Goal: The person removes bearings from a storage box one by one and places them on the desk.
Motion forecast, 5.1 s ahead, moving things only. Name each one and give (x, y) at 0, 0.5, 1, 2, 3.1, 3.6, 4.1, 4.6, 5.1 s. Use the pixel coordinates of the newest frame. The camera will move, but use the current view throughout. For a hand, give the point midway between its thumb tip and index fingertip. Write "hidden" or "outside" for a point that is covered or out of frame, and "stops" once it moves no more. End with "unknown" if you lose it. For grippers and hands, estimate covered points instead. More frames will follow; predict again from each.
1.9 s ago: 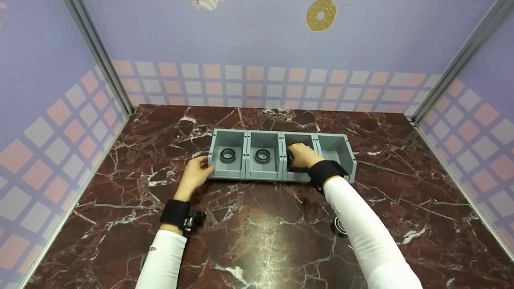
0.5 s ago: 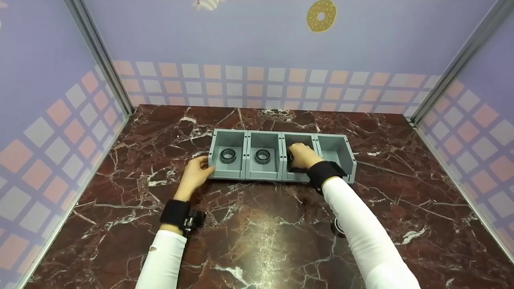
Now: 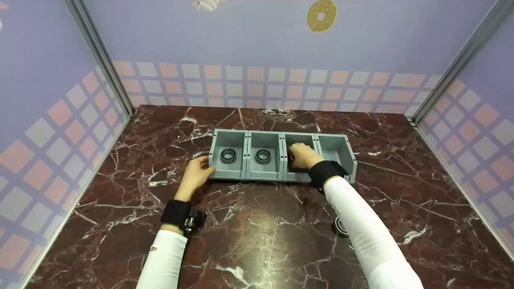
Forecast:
black and silver ball bearing: (292, 158) (293, 157) (293, 154) (296, 149) (300, 148) (302, 151) (304, 157) (304, 165) (303, 174)
right hand: (291, 159) (291, 159) (288, 156) (288, 150) (293, 148) (295, 152) (297, 157) (297, 165) (296, 173)

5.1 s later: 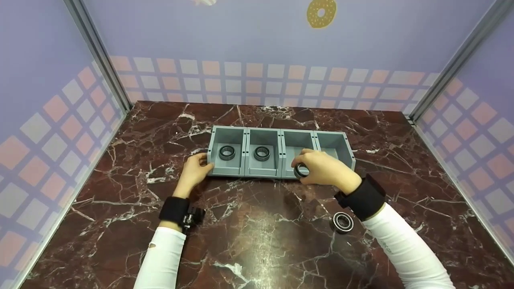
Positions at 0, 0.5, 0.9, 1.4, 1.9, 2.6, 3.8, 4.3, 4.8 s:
black and silver ball bearing: (302, 171) (302, 182) (303, 191) (305, 199) (306, 208) (305, 217) (301, 221) stops
right hand: (295, 170) (294, 183) (295, 192) (299, 199) (302, 209) (301, 217) (296, 221) stops

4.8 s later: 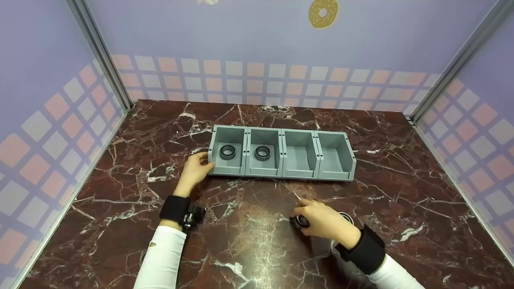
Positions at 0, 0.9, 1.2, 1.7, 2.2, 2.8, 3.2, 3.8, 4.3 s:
right hand: (296, 220) (295, 220) (294, 219) (295, 218) (301, 209) (313, 197) (323, 190) (339, 178) (350, 169)

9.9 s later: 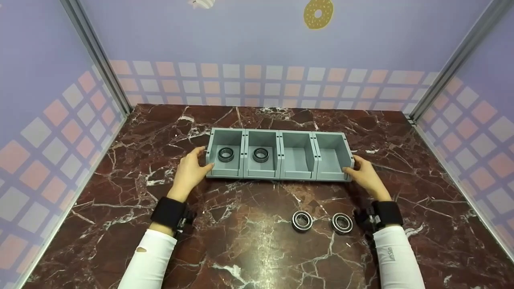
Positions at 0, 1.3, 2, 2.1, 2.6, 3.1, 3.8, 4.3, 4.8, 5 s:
left hand: (206, 152) (227, 147) (247, 150) (250, 150) (261, 151) (266, 150) (269, 148) (267, 151) stops

